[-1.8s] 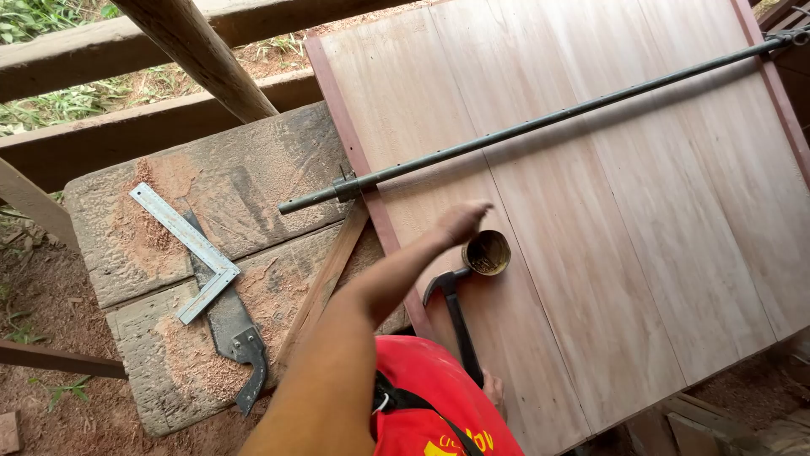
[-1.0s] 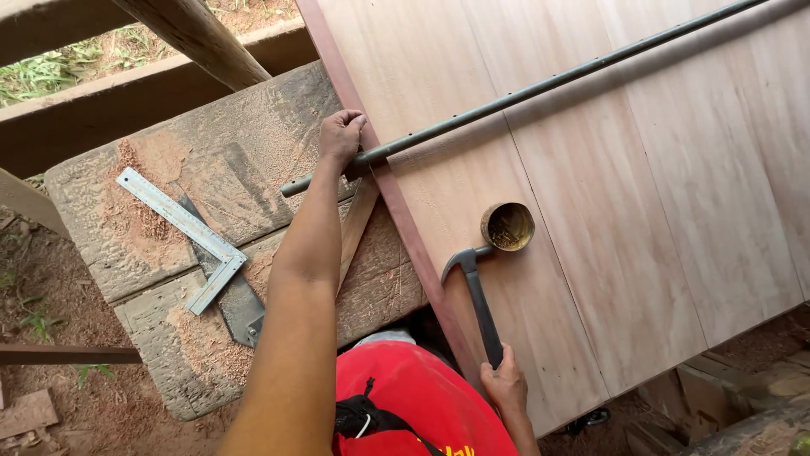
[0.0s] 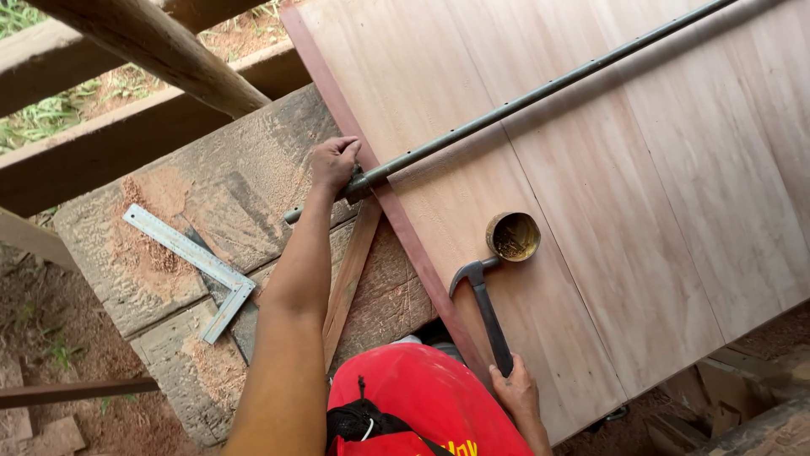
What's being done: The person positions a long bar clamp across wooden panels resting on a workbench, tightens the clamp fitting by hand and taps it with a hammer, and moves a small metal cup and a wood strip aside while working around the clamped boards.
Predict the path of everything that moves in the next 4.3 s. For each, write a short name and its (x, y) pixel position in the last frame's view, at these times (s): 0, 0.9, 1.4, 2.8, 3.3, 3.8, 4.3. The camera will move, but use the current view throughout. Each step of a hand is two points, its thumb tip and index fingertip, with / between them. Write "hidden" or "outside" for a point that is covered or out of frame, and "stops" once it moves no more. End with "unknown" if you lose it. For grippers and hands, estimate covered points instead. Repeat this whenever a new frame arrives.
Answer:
claw hammer with black handle: (485, 308) (455, 276) (429, 267) (438, 273) (440, 253) (415, 175) (416, 174)
small metal nail: (356, 143) hidden hidden (367, 147) (371, 152) stops
left hand: (358, 143)/(360, 139) (360, 143)/(359, 141) (360, 140)/(360, 138) (369, 147)/(370, 143) (371, 151)/(372, 152) stops
right hand: (492, 368)/(511, 355) (466, 322)/(474, 305) (447, 302)/(457, 295) (448, 312)/(458, 306) (451, 298)/(459, 294) (424, 222)/(434, 224) (423, 225)/(435, 227)

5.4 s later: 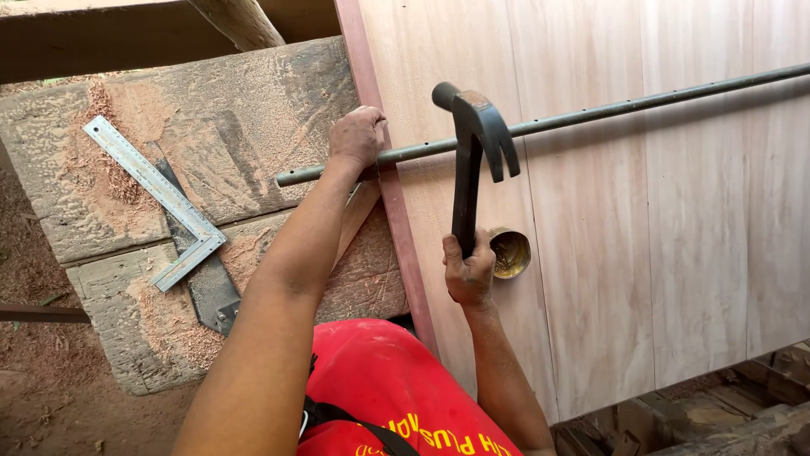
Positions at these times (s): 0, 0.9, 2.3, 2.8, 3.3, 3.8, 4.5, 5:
claw hammer with black handle: (470, 162) (443, 181) (416, 154) (438, 142) (442, 155) (424, 163) (409, 164) (466, 309)
left hand: (385, 120)/(382, 126) (381, 124)/(381, 125) (369, 119)/(367, 103) (372, 121)/(369, 105) (372, 120)/(370, 103) (365, 115)/(368, 109) (367, 114)/(367, 108) (362, 110)/(357, 103)
right hand: (446, 237)/(455, 237) (435, 243)/(444, 242) (420, 214)/(433, 217) (425, 210)/(438, 214) (431, 216)/(445, 219) (427, 207)/(438, 213) (417, 212)/(432, 211) (470, 349)/(477, 341)

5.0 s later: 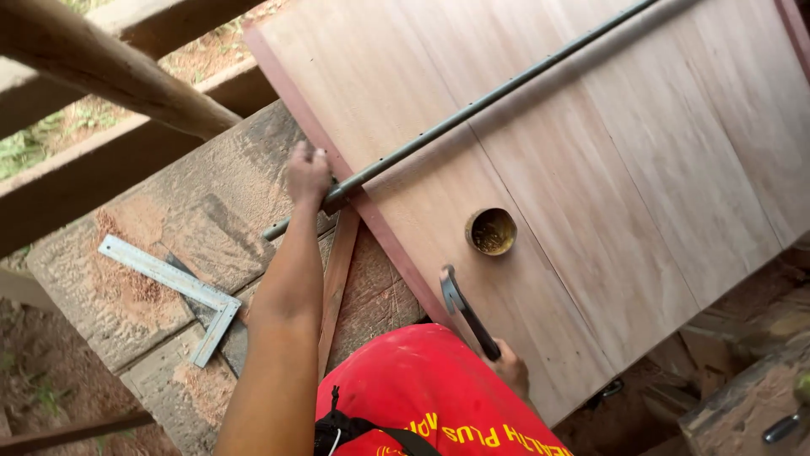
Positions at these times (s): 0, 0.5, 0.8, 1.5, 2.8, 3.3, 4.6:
claw hammer with black handle: (467, 313) (484, 321) (523, 392) (621, 432) hidden hidden outside
left hand: (315, 149)/(314, 147) (496, 234)/(506, 230) (516, 217)/(518, 214) (535, 178)/(527, 174) (559, 120)/(554, 121) (541, 166)/(533, 160) (770, 257)/(758, 253)
right hand: (479, 352)/(487, 344) (481, 364)/(489, 353) (507, 426)/(510, 426) (606, 449)/(605, 454) unknown

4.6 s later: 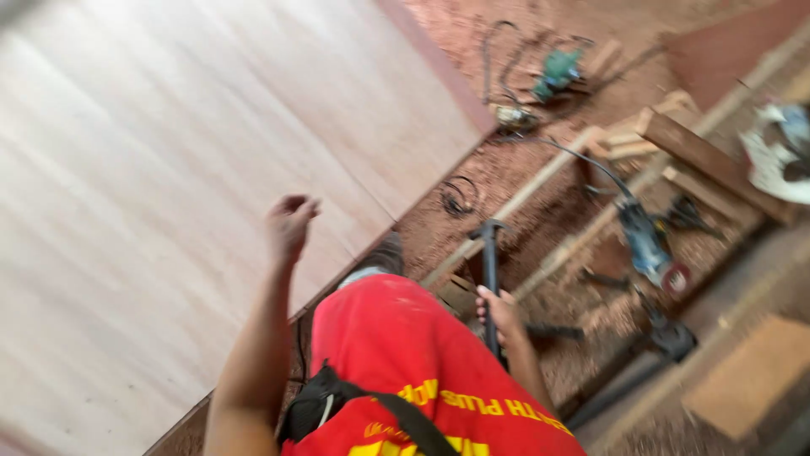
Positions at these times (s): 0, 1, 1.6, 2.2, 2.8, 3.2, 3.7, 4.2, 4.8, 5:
claw hammer with black handle: (491, 276) (526, 130) (599, 31) outside outside outside outside outside outside outside
small metal nail: hidden (356, 131) (393, 103) outside outside (402, 13) hidden hidden hidden outside
left hand: (310, 204)/(307, 202) (364, 127)/(358, 125) (392, 90)/(389, 93) outside outside (400, 3)/(395, 10) (487, 111)/(480, 115) (408, 17)/(404, 20) outside outside
right hand: (479, 290)/(481, 299) (528, 146)/(536, 155) (603, 51)/(613, 59) outside outside outside outside outside outside outside

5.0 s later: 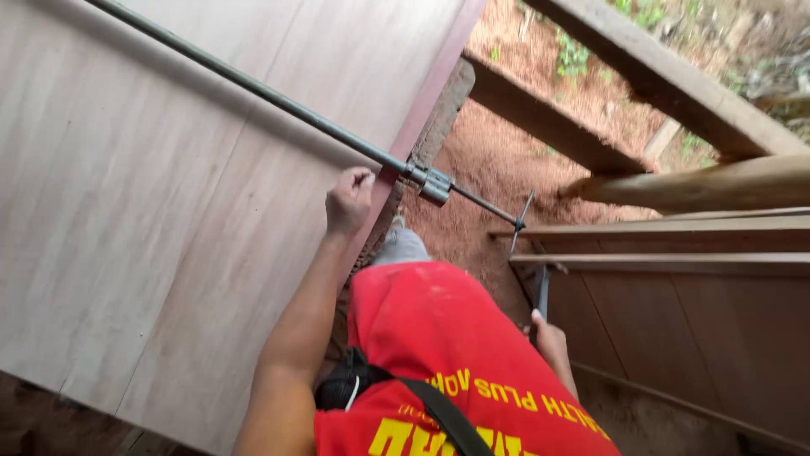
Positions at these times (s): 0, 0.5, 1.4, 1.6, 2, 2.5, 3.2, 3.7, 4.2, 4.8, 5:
claw hammer with black handle: (542, 294) (551, 269) (550, 238) (547, 234) (525, 212) (477, 196) (479, 200) (467, 190) (416, 171) (424, 154) (422, 151)
small metal nail: (362, 177) (391, 151) (384, 150) (383, 154) (379, 157) (379, 157) (378, 157) (377, 158) (372, 156) stops
left hand: (370, 175)/(369, 172) (399, 149)/(397, 147) (390, 148)/(389, 147) (389, 150)/(388, 150) (385, 152)/(385, 152) (390, 156)/(390, 155) (383, 158)/(381, 157) (380, 155)/(380, 158) (373, 153)/(374, 155) (373, 165)/(360, 150) (373, 167)/(358, 150)
right hand: (535, 313)/(528, 331) (538, 291)/(531, 303) (534, 271)/(532, 278) (533, 269)/(531, 276) (513, 251)/(515, 255) (477, 239)/(481, 234) (474, 244)/(480, 242) (465, 234)/(473, 227) (436, 212)/(440, 197) (443, 202)/(447, 188) (442, 200)/(446, 188)

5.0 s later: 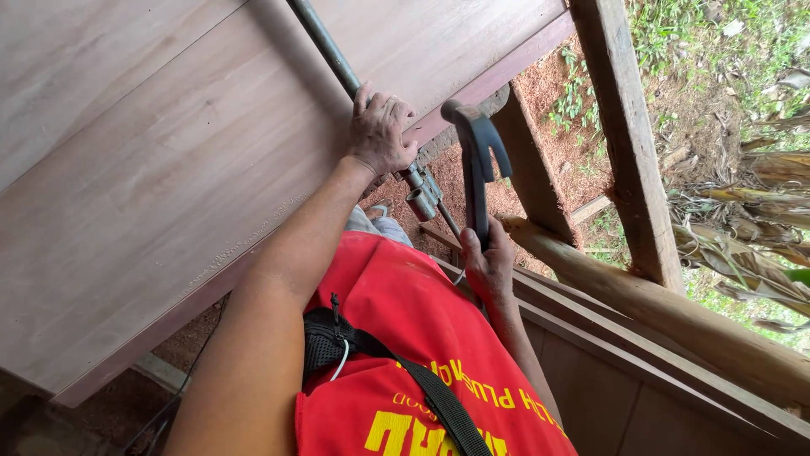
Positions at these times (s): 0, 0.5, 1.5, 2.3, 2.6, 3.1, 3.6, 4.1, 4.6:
claw hammer with black handle: (476, 170) (461, 171) (450, 180) (478, 163) (450, 163) (461, 172) (477, 174) (445, 172) (467, 158)
left hand: (410, 140)/(409, 114) (406, 139)/(407, 112) (412, 135)/(407, 106) (401, 135)/(403, 107) (394, 120)/(400, 106) (389, 108)/(368, 68) (379, 108)/(361, 72) stops
right hand: (466, 229)/(472, 216) (456, 229)/(466, 217) (452, 221)/(459, 223) (461, 217)/(467, 217) (448, 213)/(457, 212) (457, 216)/(466, 218) (460, 220)/(468, 211) (459, 213)/(464, 204) (457, 205)/(464, 211)

